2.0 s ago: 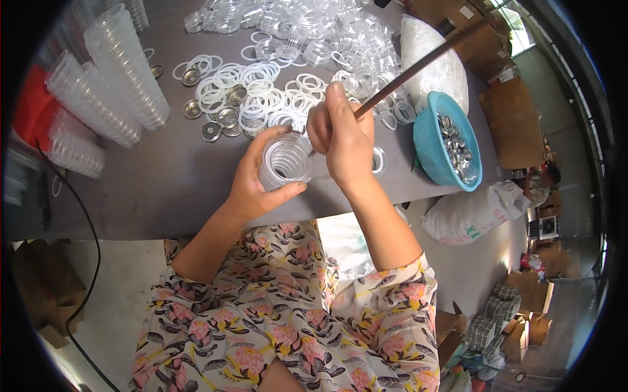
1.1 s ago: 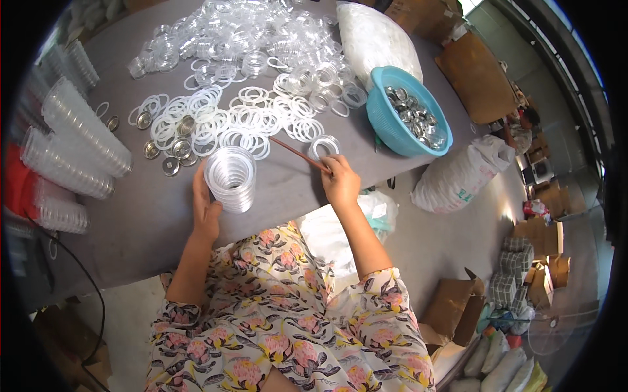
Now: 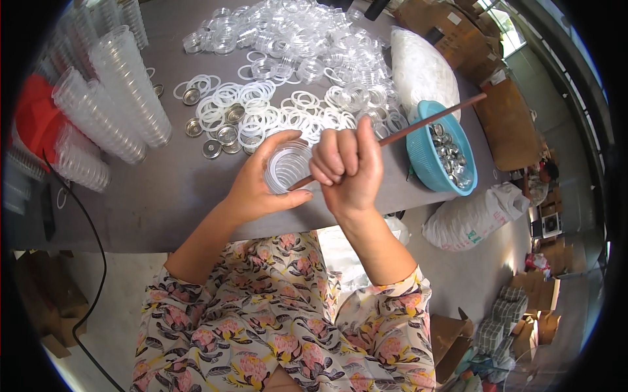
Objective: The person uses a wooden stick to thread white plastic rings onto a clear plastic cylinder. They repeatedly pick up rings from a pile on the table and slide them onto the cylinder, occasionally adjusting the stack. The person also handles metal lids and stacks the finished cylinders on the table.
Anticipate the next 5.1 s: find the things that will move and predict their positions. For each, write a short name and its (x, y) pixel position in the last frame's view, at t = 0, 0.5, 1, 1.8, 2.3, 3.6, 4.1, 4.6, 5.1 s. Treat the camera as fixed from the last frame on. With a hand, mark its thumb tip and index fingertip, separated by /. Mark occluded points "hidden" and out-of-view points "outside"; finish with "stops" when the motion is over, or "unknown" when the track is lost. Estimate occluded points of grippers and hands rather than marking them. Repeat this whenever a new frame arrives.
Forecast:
brown wooden stick: (388, 140) (388, 104) (341, 95) (325, 63) (315, 57) (312, 89) (338, 69) (281, 120) (359, 121)
tall stack of clear plastic lids: (289, 169) (286, 170) (279, 177) (283, 170) (278, 171) (274, 177) (276, 175) stops
left hand: (304, 195)/(294, 133) (300, 196)/(286, 135) (303, 197)/(286, 138) (299, 192)/(274, 135) (297, 189)/(270, 134) (300, 191)/(274, 132) (287, 185)/(265, 128) (278, 178)/(256, 123) (282, 182)/(263, 124)
right hand: (371, 115)/(358, 168) (353, 83)/(337, 137) (307, 80)/(310, 139) (291, 80)/(306, 128) (284, 78)/(300, 125) (284, 77)/(294, 131) (308, 89)/(303, 138) (234, 335)/(195, 326) outside/(242, 382)

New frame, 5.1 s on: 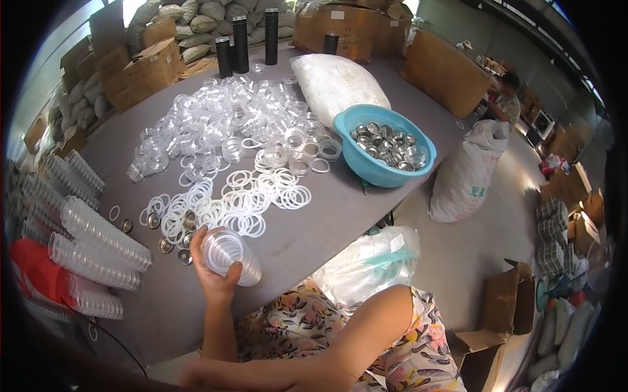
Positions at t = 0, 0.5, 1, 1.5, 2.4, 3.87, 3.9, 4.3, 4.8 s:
brown wooden stick: (214, 212) (266, 183) (232, 167) (270, 180) (210, 260) (307, 251) (310, 251) (298, 199) (299, 223)
tall stack of clear plastic lids: (231, 258) (225, 256) (229, 253) (238, 253) (162, 309) (130, 283) stops
left hand: (237, 263)/(201, 226) (248, 261)/(207, 227) (253, 264)/(209, 228) (266, 273)/(227, 241) (166, 332)/(137, 319) (157, 289)/(132, 285) (156, 291)/(131, 288) (178, 291)/(162, 278) (287, 163)/(275, 133)
right hand: outside (236, 182)/(245, 233) (209, 172)/(233, 212) (225, 212)/(235, 236) (195, 279)/(191, 277) (291, 235)/(292, 224) (293, 230)/(295, 215) (298, 181)/(299, 169) (294, 198)/(296, 193)

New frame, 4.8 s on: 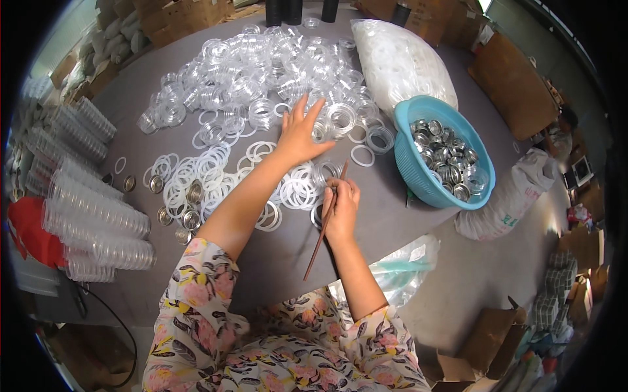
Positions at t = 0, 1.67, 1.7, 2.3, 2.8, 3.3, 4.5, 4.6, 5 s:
brown wooden stick: (326, 221) (311, 273) (311, 271) (310, 262) (308, 280) (308, 278) (324, 277) stops
clear plastic ring lid: (329, 174) (279, 246) stops
white plastic ring: hidden hidden hidden (217, 238) (237, 259) hidden hidden hidden hidden
left hand: (330, 143)/(322, 104) (253, 230)/(254, 220) (257, 228)/(256, 221) (225, 236)/(222, 235) (234, 275)/(235, 272) (220, 226)/(222, 215) (267, 245)/(269, 241) (270, 254)/(273, 251) (274, 237)/(279, 232)
right hand: (327, 190)/(331, 185) (294, 257)/(292, 247) (294, 257)/(292, 248) (298, 253)/(296, 245) (291, 253)/(288, 245) (291, 255)/(289, 247) (309, 245)/(307, 238) stops

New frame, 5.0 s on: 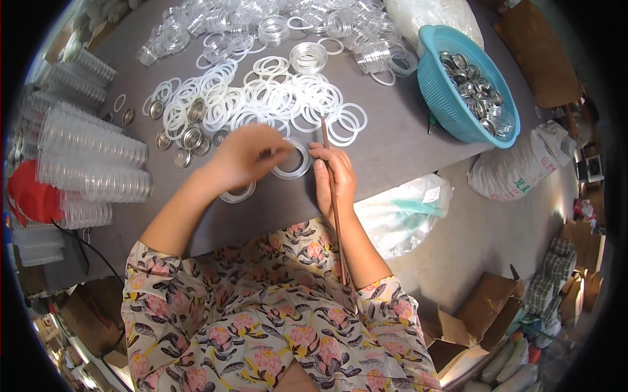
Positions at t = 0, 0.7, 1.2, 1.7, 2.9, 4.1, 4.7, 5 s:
brown wooden stick: (334, 198) (353, 201) (350, 206) (357, 207) (342, 200) (230, 230) (243, 221) (280, 211)
clear plastic ring lid: (308, 59) (342, 115) (332, 158) stops
clear plastic ring lid: hidden hidden hidden hidden (356, 64) (194, 202) (179, 194) (178, 199)
clear plastic ring lid: hidden hidden hidden hidden (353, 74) (206, 203) (218, 194) (215, 197)
left hand: (281, 152)/(286, 146) (317, 130)/(324, 121) (306, 107)/(306, 101) (321, 170)/(325, 168) (349, 81)/(351, 58) (207, 219)/(203, 212) (197, 207)/(192, 199) (179, 146)/(179, 135)
right hand: (317, 162)/(315, 154) (349, 165)/(358, 149) (343, 166)/(347, 153) (360, 172)/(364, 156) (337, 166)/(341, 153) (215, 222)/(218, 203) (229, 216)/(236, 199) (248, 204)/(268, 191)

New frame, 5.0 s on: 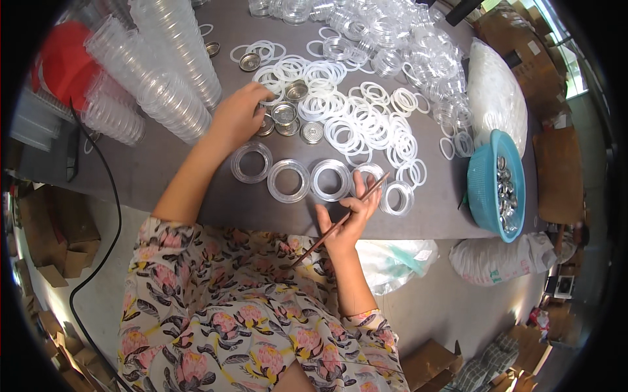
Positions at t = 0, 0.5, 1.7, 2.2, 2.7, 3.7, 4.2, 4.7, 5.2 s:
brown wooden stick: (341, 221) (340, 222) (341, 224) (340, 224) (340, 224) (335, 229) (339, 231) (370, 239) (377, 248)
clear plastic ring lid: hidden hidden hidden hidden hidden hidden hidden (334, 50) (338, 226)
left hand: (261, 111)/(268, 101) (250, 138)/(252, 130) (268, 101)/(268, 92) (276, 91)/(268, 87) (271, 97)/(266, 93) (270, 196)/(281, 190) (285, 124)/(297, 114) (329, 55)/(331, 48) (313, 241)/(326, 238)
right hand: (312, 202)/(339, 200) (316, 203)/(341, 205) (319, 203)/(342, 206) (319, 204)/(341, 206) (319, 201)/(341, 206) (322, 201)/(343, 204) (328, 205)/(345, 208) (369, 214)/(377, 218) (382, 219)/(388, 219)

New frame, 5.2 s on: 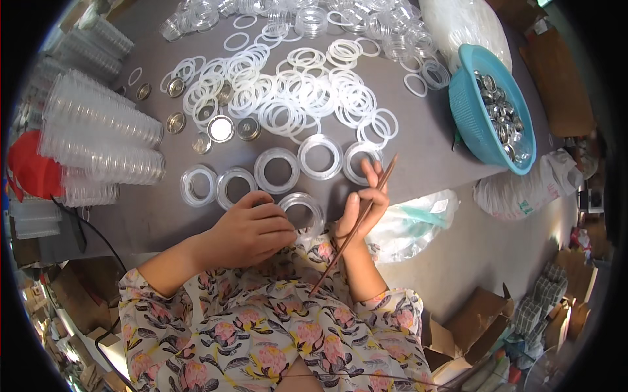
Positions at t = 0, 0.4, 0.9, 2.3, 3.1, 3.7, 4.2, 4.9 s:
brown wooden stick: (355, 227) (334, 222) (333, 219) (339, 227) (350, 230) (359, 233) (329, 208) (309, 185)
clear plastic ring lid: (237, 188) (237, 188) (237, 188) (237, 188) (237, 188) (237, 187) (247, 219) (249, 217)
clear plastic ring lid: (299, 217) (304, 190) (304, 190) (303, 186) (306, 195) (304, 188) (304, 188) hidden
white plastic ring: hidden hidden (275, 118) (302, 185) (306, 195) (306, 193) hidden hidden
left hand: (279, 240)/(290, 234) (284, 173)/(289, 162) (271, 122)/(273, 113) (296, 204)/(302, 201) (300, 220)/(308, 206) (261, 215)/(261, 201) (258, 238)/(235, 209) (271, 237)/(234, 192)
right hand: (351, 193)/(360, 191) (317, 197)/(333, 195) (317, 197)/(331, 198) (330, 199)/(342, 199) unknown

